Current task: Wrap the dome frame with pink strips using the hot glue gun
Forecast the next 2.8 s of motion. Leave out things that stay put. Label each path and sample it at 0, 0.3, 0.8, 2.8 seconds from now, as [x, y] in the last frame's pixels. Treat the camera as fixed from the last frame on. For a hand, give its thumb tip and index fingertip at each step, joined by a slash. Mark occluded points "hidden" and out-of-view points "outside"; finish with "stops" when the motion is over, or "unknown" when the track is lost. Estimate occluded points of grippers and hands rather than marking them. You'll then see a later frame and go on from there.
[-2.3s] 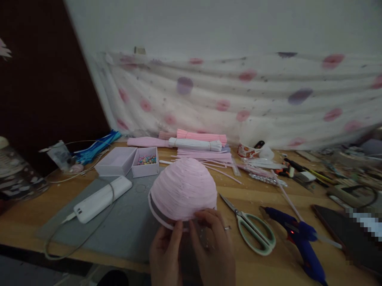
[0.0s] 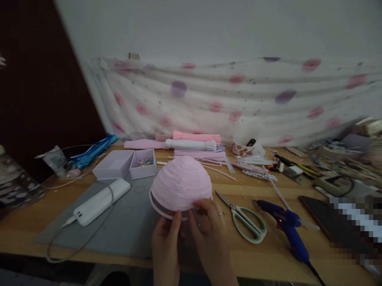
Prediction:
pink wrapped dome frame: [181, 188] [181, 187] [182, 184] [184, 178]
left hand: [182, 211]/[181, 214] [183, 210]/[181, 210] [182, 206]/[180, 207] [186, 193]/[180, 200]
right hand: [195, 212]/[193, 207] [194, 213]/[194, 206] [194, 209]/[195, 201] [199, 200]/[197, 193]

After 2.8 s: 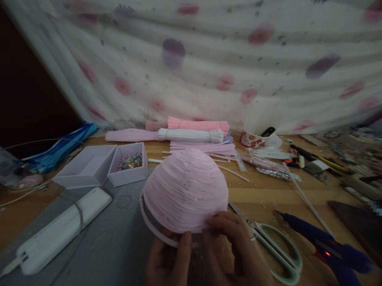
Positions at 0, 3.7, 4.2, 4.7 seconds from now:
pink wrapped dome frame: [184, 195] [189, 203] [191, 206] [188, 206]
left hand: [188, 229]/[179, 228] [188, 244]/[185, 244] [195, 251]/[187, 250] [192, 249]/[185, 238]

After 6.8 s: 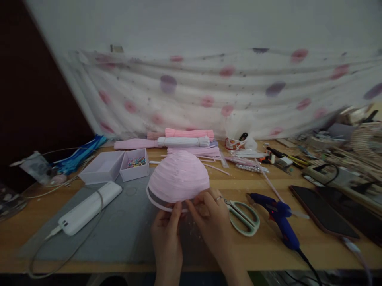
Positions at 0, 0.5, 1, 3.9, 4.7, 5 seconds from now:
pink wrapped dome frame: [178, 181] [174, 173] [185, 159] hidden [161, 162] [163, 157]
pink pipe cleaner strip: hidden hidden hidden [195, 126] [196, 154] [194, 177]
left hand: [182, 201]/[177, 200] [166, 194]/[161, 199] [165, 187]/[165, 193] unknown
right hand: [191, 198]/[196, 207] [212, 202]/[205, 189] [209, 182]/[203, 178] [187, 132]/[191, 139] [196, 154]/[195, 166] [185, 176]/[183, 178]

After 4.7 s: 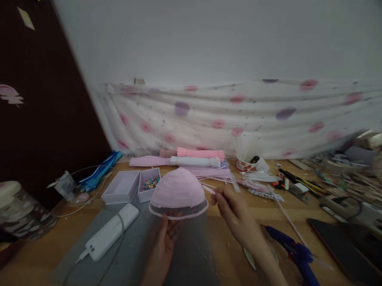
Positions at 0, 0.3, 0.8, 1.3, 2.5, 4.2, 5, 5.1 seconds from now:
pink wrapped dome frame: [178, 193] [180, 187] [184, 185] [200, 180] [185, 186] [191, 188] [178, 186] [179, 186]
pink pipe cleaner strip: [214, 192] [210, 209] [202, 208] [208, 200] [212, 204] [213, 221] [244, 205] [220, 202]
left hand: [168, 216]/[172, 214] [171, 207]/[174, 205] [178, 198]/[180, 204] [175, 203]/[173, 212] [167, 197]/[167, 202] [178, 200]/[180, 204] [152, 207]/[156, 196] [162, 212]/[163, 199]
right hand: [215, 194]/[213, 204] [201, 209]/[199, 208] [197, 208]/[193, 211] [204, 200]/[208, 214] [213, 206]/[208, 204] [218, 224]/[213, 219] [243, 207]/[235, 203] [224, 208]/[218, 204]

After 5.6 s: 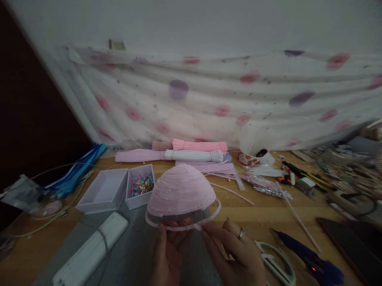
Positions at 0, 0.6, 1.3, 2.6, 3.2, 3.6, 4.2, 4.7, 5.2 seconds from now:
pink wrapped dome frame: [182, 195] [179, 196] [184, 198] [191, 205] [190, 202] stops
pink pipe cleaner strip: [199, 229] [206, 230] [217, 248] [255, 260] [260, 257] [259, 256] [259, 250] [256, 255] [254, 256]
left hand: [165, 222]/[173, 225] [182, 223]/[182, 220] [195, 225]/[196, 231] [206, 240]/[206, 234] [204, 235]/[198, 230] [204, 233]/[200, 230] [204, 234]/[197, 230] [198, 235]/[194, 232] [201, 235]/[195, 231]
right hand: [206, 233]/[201, 229] [209, 231]/[210, 236] [218, 244]/[218, 253] [206, 247]/[199, 254] [205, 243]/[197, 239] [207, 237]/[198, 237] [206, 239]/[196, 239] [201, 241]/[190, 242] [200, 240]/[191, 242]

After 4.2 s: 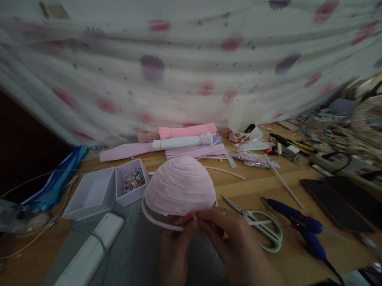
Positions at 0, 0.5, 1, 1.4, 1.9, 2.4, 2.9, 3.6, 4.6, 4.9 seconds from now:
pink wrapped dome frame: [180, 191] [178, 191] [178, 192] [177, 193] [177, 188] [177, 190] [179, 191] [175, 191] [174, 192] [171, 190]
pink pipe cleaner strip: [250, 223] [247, 229] [246, 229] [242, 228] [244, 225] [244, 230] [243, 230] [246, 235] [233, 233] [249, 249]
left hand: [197, 219]/[191, 215] [192, 220]/[189, 217] [194, 220]/[189, 217] [192, 222]/[190, 220] [185, 222]/[182, 214] [185, 223]/[181, 216] [177, 223]/[177, 215] [172, 219]/[173, 213] [180, 226]/[179, 219] [171, 223]/[172, 216]
right hand: [199, 223]/[190, 225] [195, 225]/[185, 229] [194, 224]/[186, 228] [193, 228]/[186, 232] [200, 225]/[188, 223] [202, 229]/[182, 224] [189, 223]/[186, 224] [192, 219]/[190, 224] [181, 223]/[175, 230] [208, 244]/[202, 252]

